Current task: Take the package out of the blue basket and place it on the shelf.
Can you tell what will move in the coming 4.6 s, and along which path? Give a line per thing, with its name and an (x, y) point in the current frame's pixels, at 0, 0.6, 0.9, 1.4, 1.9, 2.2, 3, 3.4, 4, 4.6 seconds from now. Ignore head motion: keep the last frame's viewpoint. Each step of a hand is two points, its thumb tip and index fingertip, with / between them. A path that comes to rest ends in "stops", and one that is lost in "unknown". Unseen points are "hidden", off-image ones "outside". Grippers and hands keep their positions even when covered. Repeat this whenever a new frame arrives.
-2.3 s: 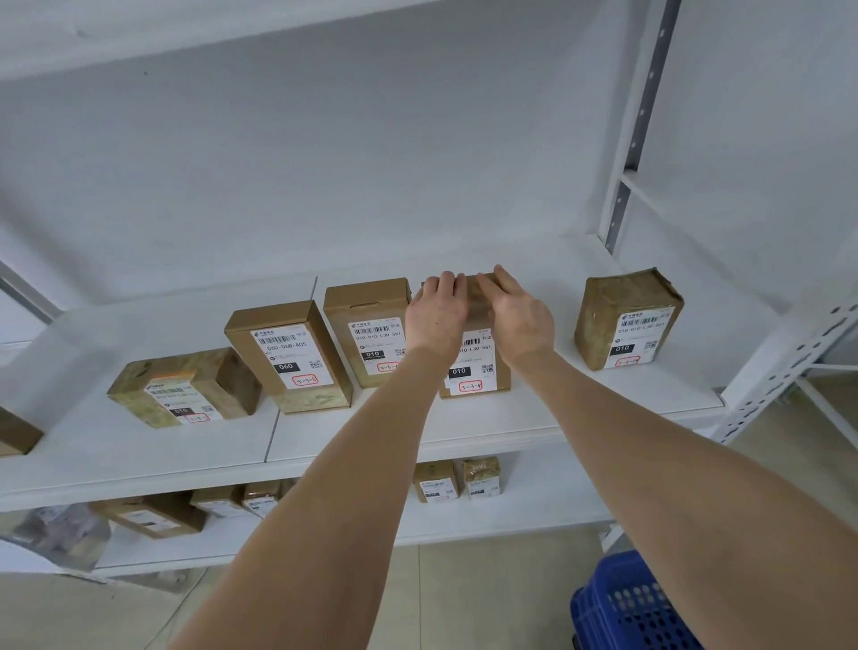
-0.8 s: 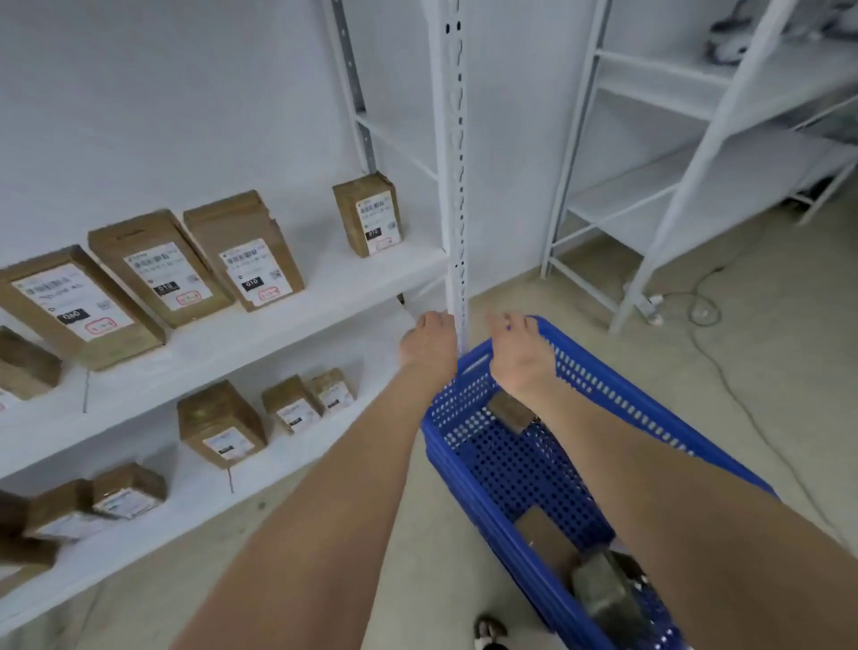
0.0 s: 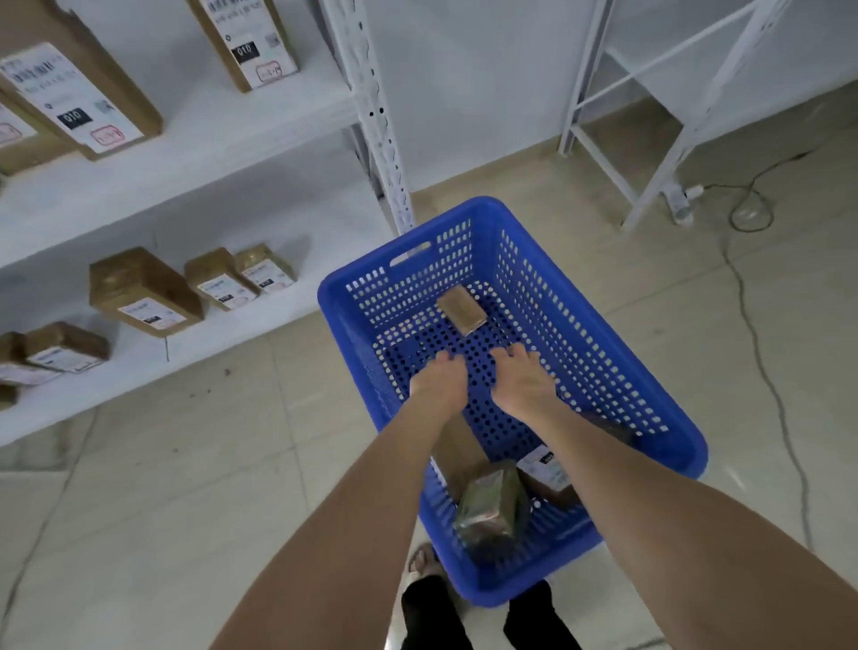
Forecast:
small brown box with white label and red sticker on top: (461, 310) (461, 310) (460, 309) (457, 330) (445, 264) (429, 256) (366, 318) (331, 317) (273, 331) (195, 280)
left hand: (455, 387)/(454, 360) (449, 351)/(450, 346) (453, 330)/(445, 327) (446, 343)/(443, 347) (400, 292)/(405, 249) (338, 274)/(344, 193) (290, 276)/(315, 284) (264, 310)/(289, 309) (210, 338)/(226, 284) (130, 271)/(148, 248)
right hand: (499, 385)/(497, 351) (469, 349)/(482, 328) (462, 329)/(486, 308) (468, 353)/(473, 349) (502, 239)/(474, 279) (466, 252)/(457, 258) (359, 255)/(366, 264) (371, 301)/(383, 278) (306, 310)/(306, 260) (227, 257)/(212, 216)

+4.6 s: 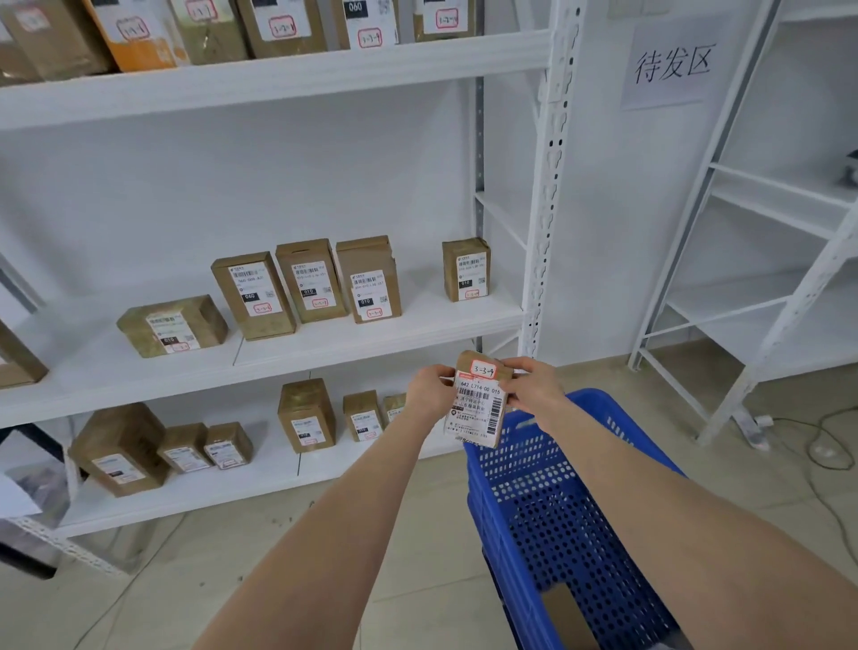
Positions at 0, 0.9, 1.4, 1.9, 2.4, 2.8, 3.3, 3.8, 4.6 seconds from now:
small brown box with white label and red sticker on top: (480, 399) (429, 293) (426, 293) (431, 295) (431, 297) (429, 297) (425, 291) (425, 287) (424, 281)
left hand: (459, 387)/(460, 377) (416, 286)/(420, 287) (408, 288)/(405, 268) (405, 296)/(418, 283) (407, 305)/(421, 287) (410, 308)/(419, 292) (413, 278)/(423, 262) stops
right hand: (502, 390)/(497, 367) (445, 280)/(441, 275) (437, 283)/(431, 273) (444, 287)/(445, 274) (446, 303)/(439, 304) (436, 311)/(439, 296) (431, 306)/(436, 287) (430, 301)/(435, 282) (438, 305)/(446, 288)

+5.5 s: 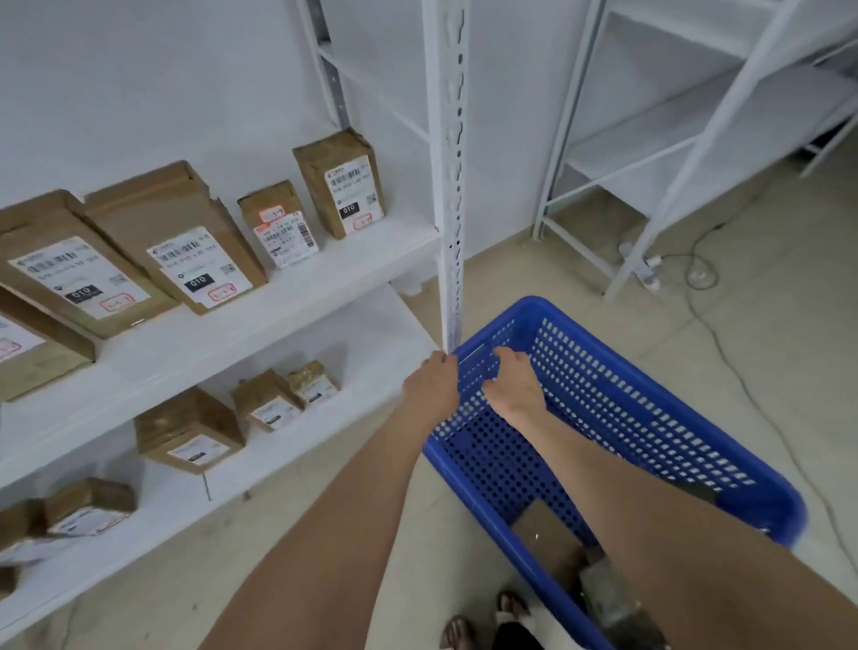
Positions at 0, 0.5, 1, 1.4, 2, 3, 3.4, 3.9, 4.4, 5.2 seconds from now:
long brown box with yellow-marked white label: (547, 539) (547, 539) (547, 539) (560, 550) (559, 547) (577, 392) (636, 361) (700, 366) (668, 381) (554, 446)
left hand: (447, 387)/(449, 361) (545, 465)/(540, 447) (539, 504)/(541, 511) (536, 513)/(530, 520) (524, 505)/(534, 509) (565, 389)/(559, 368) (585, 361)/(586, 335) (644, 407)/(599, 317) (649, 359)/(584, 384) (524, 430)/(456, 371)
right hand: (491, 379)/(496, 347) (578, 462)/(579, 437) (561, 519)/(559, 508) (549, 518)/(547, 518) (559, 508)/(557, 519) (599, 369)/(583, 392) (646, 344)/(631, 368) (717, 309)/(704, 349) (692, 406)/(629, 363) (552, 495)/(534, 442)

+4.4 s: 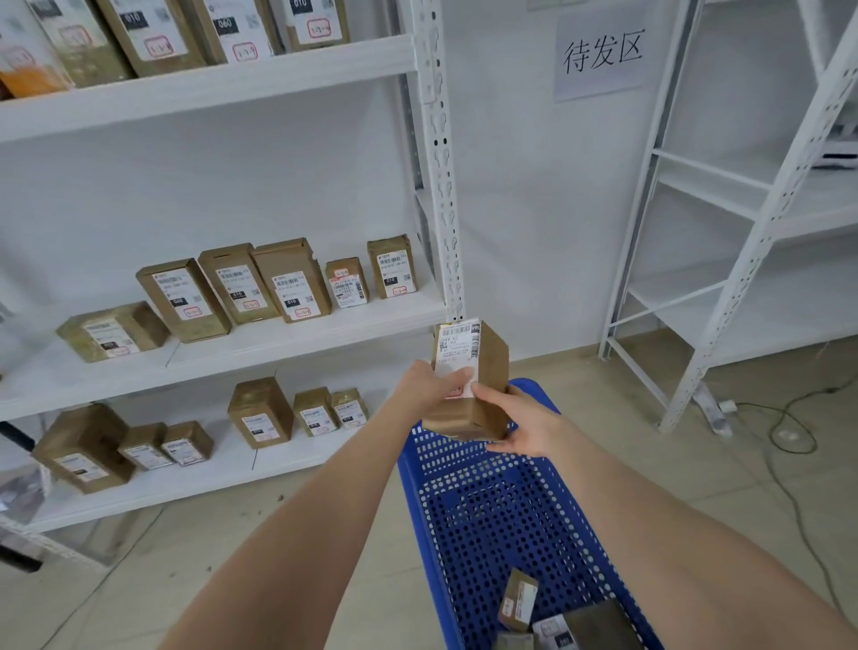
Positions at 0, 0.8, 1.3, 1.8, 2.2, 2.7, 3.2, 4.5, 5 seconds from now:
long brown box with yellow-marked white label: (469, 379) (386, 381) (356, 394) (285, 417) (235, 426) (202, 425) (192, 437) (225, 441) (216, 443)
left hand: (472, 370)/(446, 386) (373, 376)/(360, 345) (332, 381)/(322, 332) (249, 406)/(249, 354) (196, 423)/(201, 373) (164, 418)/(173, 383) (159, 425)/(168, 399) (198, 458)/(195, 440) (197, 461)/(200, 437)
right hand: (468, 389)/(486, 386) (378, 419)/(393, 401) (358, 435)/(364, 412) (281, 458)/(299, 431) (231, 465)/(248, 437) (195, 448)/(212, 432) (181, 458)/(199, 441) (226, 462)/(231, 449) (219, 457)/(212, 436)

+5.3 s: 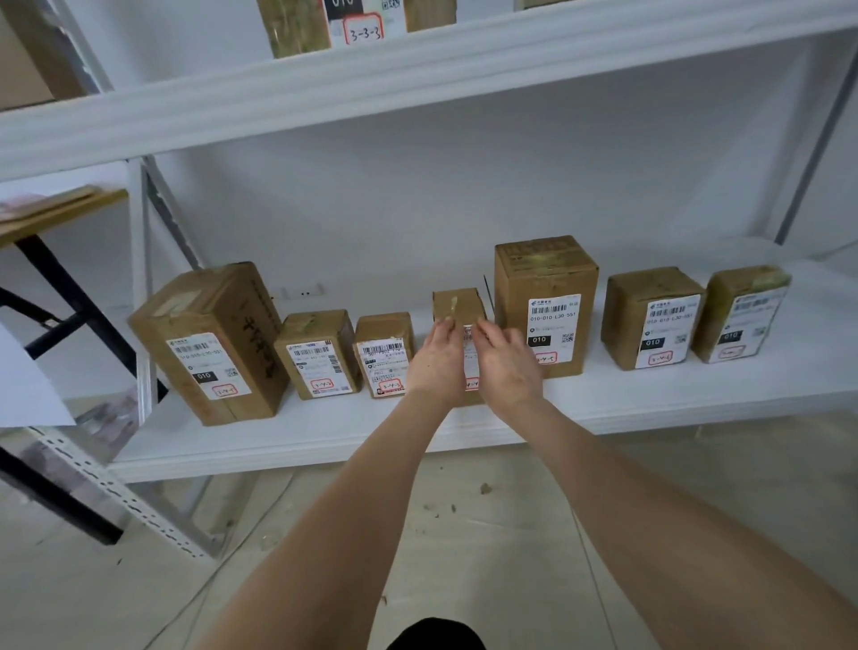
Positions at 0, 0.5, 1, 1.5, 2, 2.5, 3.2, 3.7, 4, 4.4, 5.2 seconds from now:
long brown box with yellow-marked white label: (461, 340) (457, 329) (453, 321) (463, 326) stops
left hand: (447, 363)/(456, 310) (444, 351)/(453, 302) (440, 346)/(447, 299) (622, 344)/(633, 316) outside unknown
right hand: (489, 364)/(475, 318) (479, 357)/(471, 308) (482, 357)/(478, 317) (712, 364)/(697, 317) unknown

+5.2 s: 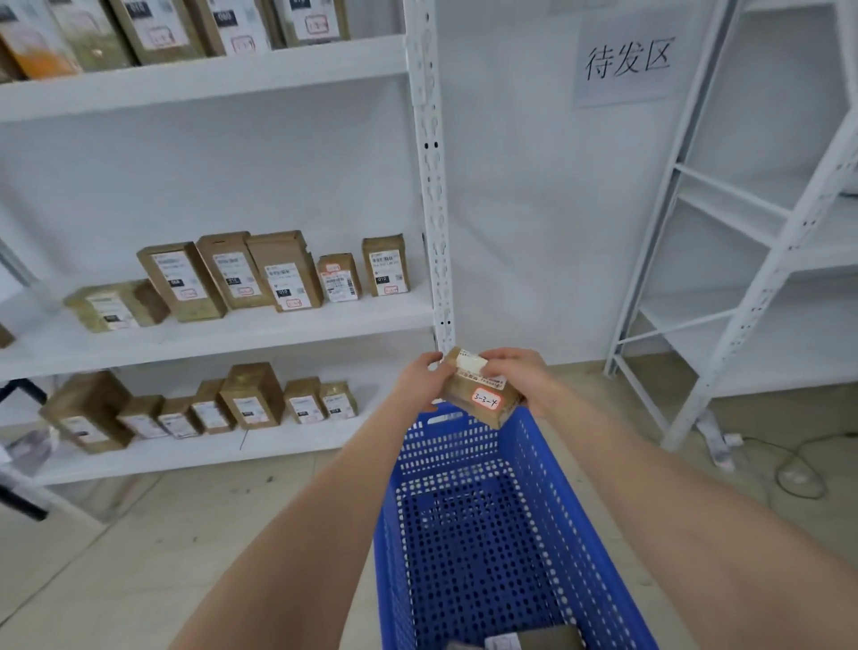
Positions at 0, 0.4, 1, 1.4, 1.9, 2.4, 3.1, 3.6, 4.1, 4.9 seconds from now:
small flat brown box with wraparound label: (479, 387) (478, 399) (389, 409) (215, 408) (94, 390) (71, 341) (121, 321) (114, 317) (116, 313) (112, 308)
left hand: (452, 358)/(441, 353) (448, 374)/(439, 374) (354, 394)/(355, 393) (171, 394)/(188, 391) (50, 385)/(75, 379) (38, 333)/(52, 334) (111, 328)/(123, 325) (110, 341)/(123, 312) (111, 338)/(128, 308) (115, 332)/(130, 305)
right hand: (481, 372)/(476, 357) (489, 387)/(497, 395) (406, 400)/(416, 394) (238, 399)/(249, 398) (118, 376)/(130, 382) (91, 331)/(108, 334) (150, 323)/(155, 316) (143, 339)/(144, 312) (142, 332)/(145, 305) (138, 328)/(144, 302)

